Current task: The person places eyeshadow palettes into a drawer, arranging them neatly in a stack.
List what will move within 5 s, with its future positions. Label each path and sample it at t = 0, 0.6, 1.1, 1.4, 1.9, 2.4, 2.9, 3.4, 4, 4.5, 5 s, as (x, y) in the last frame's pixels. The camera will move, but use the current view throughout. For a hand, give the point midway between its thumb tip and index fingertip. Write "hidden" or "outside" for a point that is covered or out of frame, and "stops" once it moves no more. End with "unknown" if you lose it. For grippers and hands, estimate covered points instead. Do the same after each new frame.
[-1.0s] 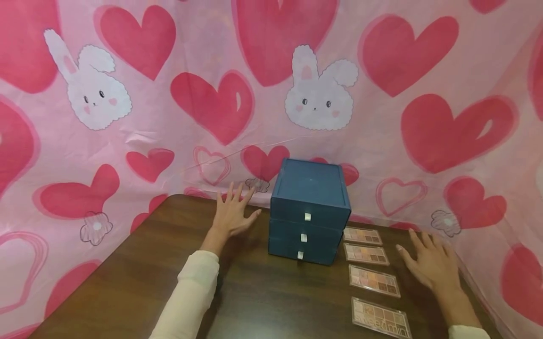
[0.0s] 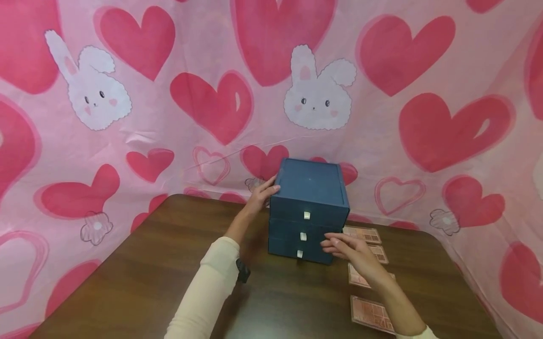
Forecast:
blue plastic drawer with white pull tab: (309, 213) (309, 213) (309, 211) (309, 212) (309, 215) (309, 218) (309, 223) (309, 227) (309, 233) (308, 240) (308, 242)
right hand: (329, 238) (303, 217) (300, 219) (300, 220) (300, 225) (300, 230) (299, 238) (298, 246) (297, 258) (296, 272) (296, 276)

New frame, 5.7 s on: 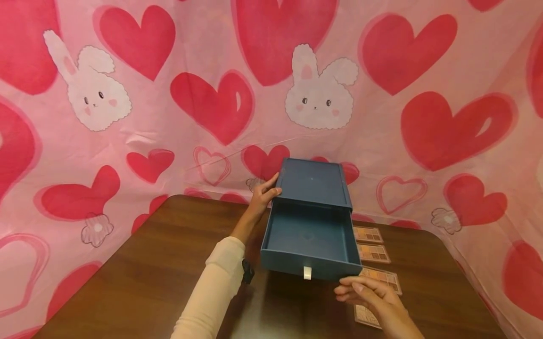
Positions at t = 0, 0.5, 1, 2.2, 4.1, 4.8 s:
right hand: (351, 287) (393, 264) (391, 237) (371, 235) unknown

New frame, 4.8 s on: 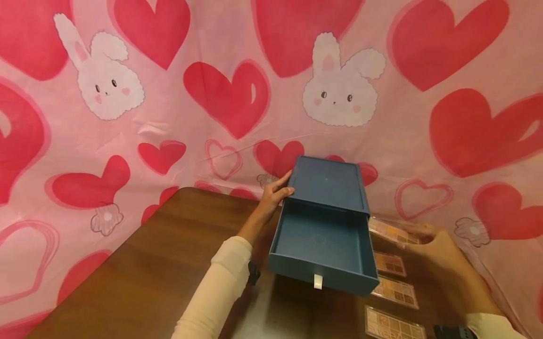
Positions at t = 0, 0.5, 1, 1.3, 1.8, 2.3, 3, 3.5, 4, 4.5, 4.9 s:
clear-cased eyeshadow palette: hidden (398, 240) (402, 247) (407, 249) (401, 243) (363, 236) (323, 232) (307, 241) (305, 244) stops

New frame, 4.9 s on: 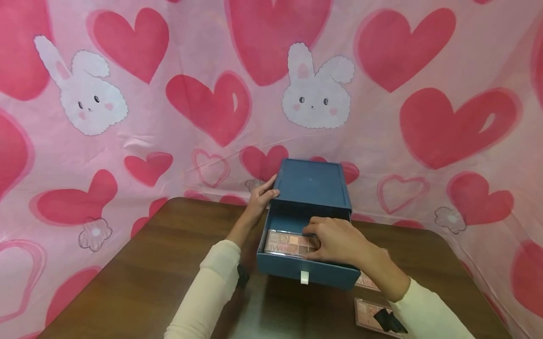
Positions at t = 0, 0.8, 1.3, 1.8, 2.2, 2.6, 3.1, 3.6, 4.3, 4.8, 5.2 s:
right hand: (305, 251) (320, 242) (349, 236) (384, 236) (388, 246) (388, 256) (385, 258) (382, 261) (382, 262) (384, 260) (387, 257)

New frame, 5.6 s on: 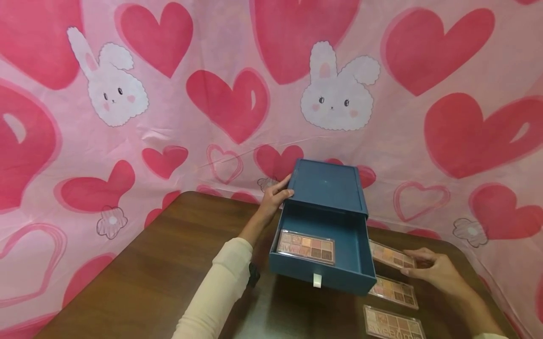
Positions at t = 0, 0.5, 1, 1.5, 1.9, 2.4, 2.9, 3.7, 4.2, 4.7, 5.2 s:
clear-cased eyeshadow palette: (392, 257) (394, 253) (400, 247) (405, 244) (387, 242) (361, 239) (337, 237) (310, 241) stops
right hand: (407, 263) (415, 258) (423, 255) (429, 252) (409, 251) (383, 248) (356, 245) (325, 248) (325, 248) (338, 239) (366, 242)

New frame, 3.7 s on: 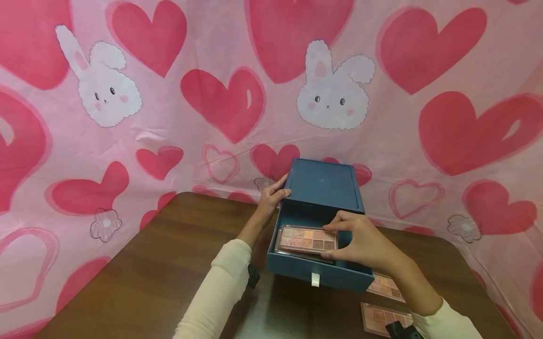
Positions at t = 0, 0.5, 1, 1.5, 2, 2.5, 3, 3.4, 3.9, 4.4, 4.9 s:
right hand: (322, 246) (323, 247) (336, 238) (363, 240) (392, 256) (406, 275) (405, 293) (402, 295) stops

